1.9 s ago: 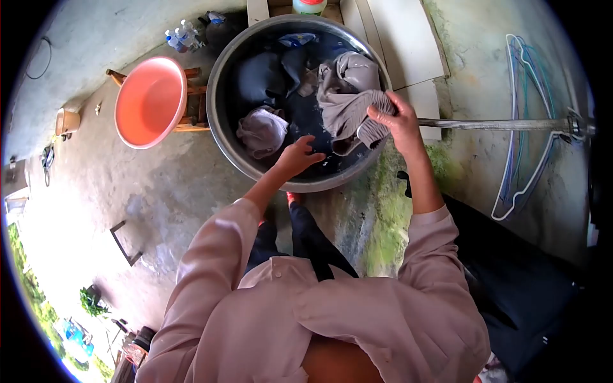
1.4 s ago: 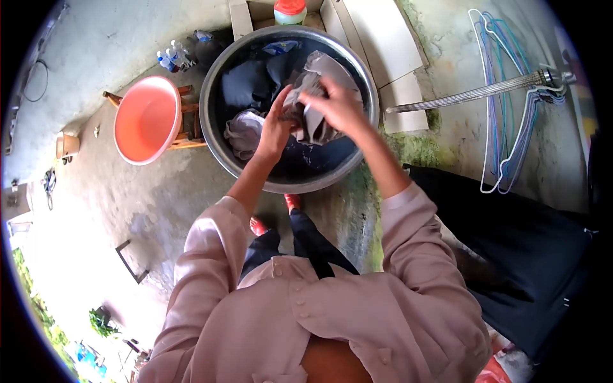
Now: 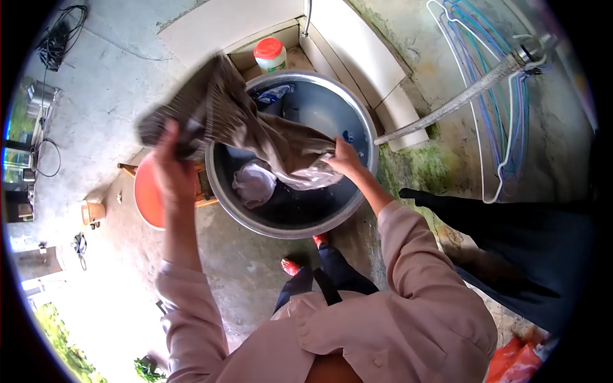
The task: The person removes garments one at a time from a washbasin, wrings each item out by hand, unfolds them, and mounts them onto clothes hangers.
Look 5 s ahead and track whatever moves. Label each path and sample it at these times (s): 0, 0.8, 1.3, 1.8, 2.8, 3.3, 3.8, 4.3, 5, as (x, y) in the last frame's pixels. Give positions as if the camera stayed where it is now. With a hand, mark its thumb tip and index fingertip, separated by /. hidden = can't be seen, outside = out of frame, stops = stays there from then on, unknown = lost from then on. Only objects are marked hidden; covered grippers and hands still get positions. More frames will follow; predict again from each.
grey-mauve trousers: (254, 129) (293, 174) (274, 167) (292, 167) (268, 174) (293, 165) (292, 172) (258, 158) (292, 160)
left hand: (168, 125)/(175, 116) (274, 195)/(270, 194) (258, 169)/(275, 155) (273, 164)/(276, 164) (258, 169)/(276, 157) (269, 167)/(266, 169) (296, 203)/(291, 186) (276, 209)/(274, 206) (267, 231)/(268, 226)
right hand: (325, 156)/(333, 142) (321, 163)/(319, 159) (271, 176)/(256, 162) (298, 152)/(304, 147) (256, 203)/(253, 197) (315, 153)/(319, 148) (328, 173)/(326, 172) (288, 141)/(281, 116) (299, 184)/(294, 177)

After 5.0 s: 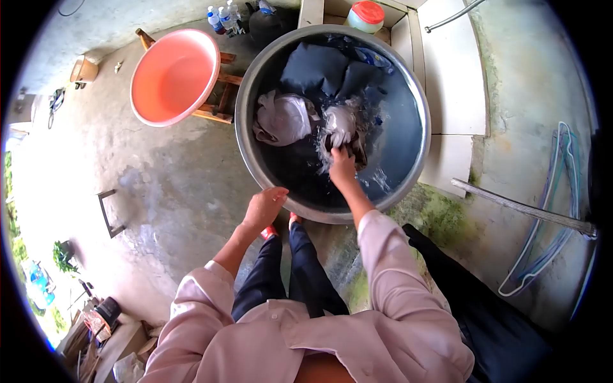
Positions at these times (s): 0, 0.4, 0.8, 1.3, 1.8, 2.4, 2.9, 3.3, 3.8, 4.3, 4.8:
grey-mauve trousers: (342, 132) (339, 140) (363, 171) (363, 215) (362, 165) (365, 171) (344, 163) (331, 144) (331, 167) (320, 170) (304, 197)
left hand: (283, 198)/(285, 191) (280, 210)/(282, 202) (308, 156)/(314, 177) (348, 158)/(360, 168) (351, 160)/(389, 156) (364, 192)/(358, 180) (354, 174)/(353, 178) (287, 153)/(323, 191) (287, 155)/(342, 193) (331, 195)/(325, 183) (319, 210)/(316, 206)
right hand: (333, 161)/(333, 150) (354, 171)/(351, 168) (415, 195)/(417, 176) (424, 257)/(430, 240) (386, 155)/(372, 142) (381, 127)/(377, 117) (342, 119)/(359, 98) (393, 135)/(354, 112) (388, 98)/(361, 90) (319, 142)/(330, 124) (300, 185)/(313, 161)

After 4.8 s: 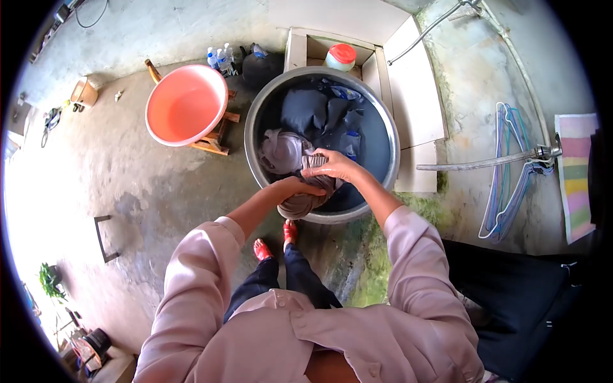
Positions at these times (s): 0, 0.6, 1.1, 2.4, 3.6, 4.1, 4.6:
grey-mauve trousers: (308, 184) (304, 180) (347, 147) (343, 194) (310, 289) (342, 332) (367, 355)
left hand: (321, 189)/(317, 193) (292, 161)/(313, 182) (346, 140)/(331, 103) (362, 222)/(362, 218) (289, 247)/(296, 255) (333, 307)/(333, 298) (353, 353)/(363, 343)
right hand: (306, 173)/(312, 159) (310, 168)/(319, 155) (383, 129)/(378, 128) (338, 180)/(343, 172) (325, 290)/(323, 278) (354, 340)/(360, 321) (418, 348)/(404, 344)

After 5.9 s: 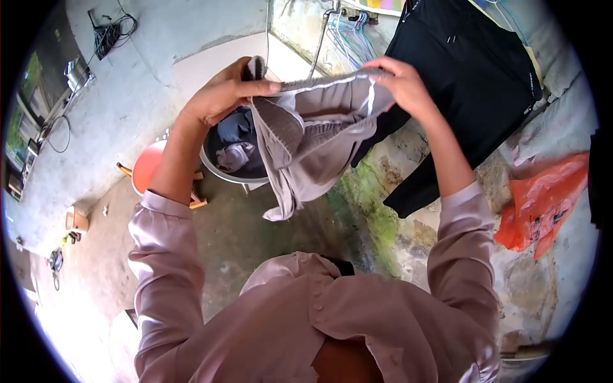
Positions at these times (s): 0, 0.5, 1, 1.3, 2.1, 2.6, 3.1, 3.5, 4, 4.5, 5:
grey-mauve trousers: (308, 144) (314, 144) (283, 151) (243, 142) (281, 116) (280, 130) (262, 132) (256, 131) (254, 120) (262, 117) (247, 104)
left hand: (273, 88)/(267, 70) (214, 79)/(220, 71) (252, 54)/(259, 51) (262, 47)/(268, 43) (257, 152)/(256, 148) (215, 100)/(215, 92) (197, 82)/(203, 85) (192, 82)/(198, 85) (188, 77)/(196, 79) (195, 67)/(201, 72) (215, 63)/(224, 67)
right hand: (372, 78)/(365, 70) (375, 77)/(362, 64) (343, 131)/(345, 114) (267, 95)/(281, 83) (289, 10)/(283, 9) (371, 59)/(377, 66) (343, 77)/(346, 88) (334, 77)/(335, 87) (332, 67)/(332, 75) (333, 72)/(337, 82) (340, 65)/(341, 73)

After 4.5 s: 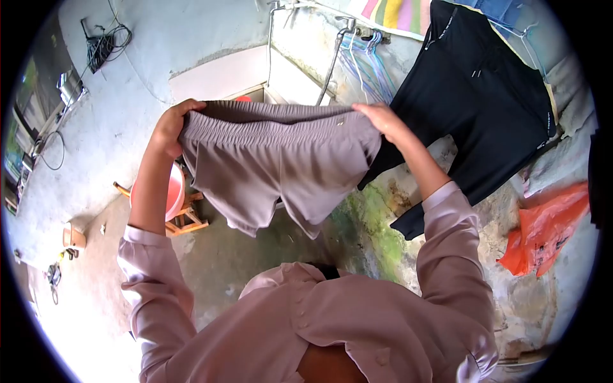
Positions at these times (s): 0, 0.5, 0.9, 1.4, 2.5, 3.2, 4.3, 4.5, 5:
grey-mauve trousers: (280, 161) (269, 156) (237, 162) (250, 166) (238, 181) (240, 181) (204, 194) (199, 207) (233, 207)
purple wire hanger: hidden hidden hidden hidden (376, 71) (384, 150) (250, 129) (253, 164) (286, 158)
left hand: (200, 102)/(208, 109) (226, 104)/(238, 108) (199, 115)/(214, 117) (193, 121)/(208, 121) (190, 137)/(204, 137) (195, 137)/(204, 134) (170, 124)/(177, 122) (148, 120)/(155, 124) (176, 123)/(172, 126)
right hand: (354, 106)/(356, 115) (356, 94)/(358, 102) (379, 78)/(382, 74) (373, 69)/(374, 71) (387, 68)/(387, 69) (378, 176)/(382, 181) (291, 176)/(277, 171) (286, 179)/(275, 176) (293, 151)/(283, 158)

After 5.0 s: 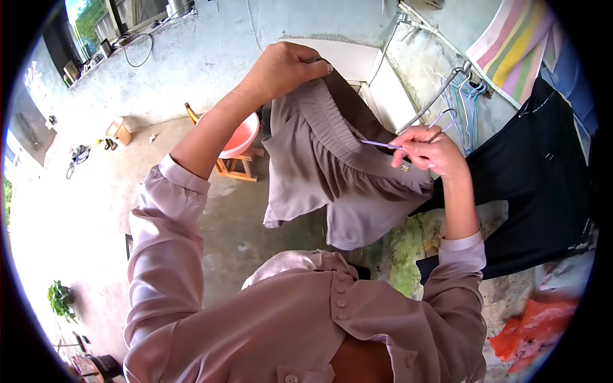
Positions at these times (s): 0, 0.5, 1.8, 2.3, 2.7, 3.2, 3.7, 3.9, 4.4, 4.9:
grey-mauve trousers: (335, 163) (352, 172) (364, 151) (372, 141) (370, 145) (363, 157) (357, 154) (355, 156) (358, 162) (363, 155)
purple wire hanger: (397, 146) (405, 136) (374, 62) (366, 73) (370, 59) (410, 87) (421, 105) (432, 119) (447, 115) (457, 112)
left hand: (323, 70)/(313, 71) (357, 75)/(356, 96) (312, 83)/(325, 74) (305, 87)/(319, 76) (306, 80)/(320, 71) (352, 96)/(353, 76) (351, 72)/(359, 69) (365, 58)/(370, 56) (375, 94)/(386, 98) (338, 79)/(345, 81)
right hand: (406, 144)/(395, 145) (424, 132)/(411, 135) (448, 143)/(447, 143) (448, 125)/(445, 122) (454, 132)/(451, 123) (419, 75)/(417, 83) (435, 102)/(431, 105) (439, 115)/(435, 118) (458, 108)/(447, 115) (469, 108)/(462, 113)

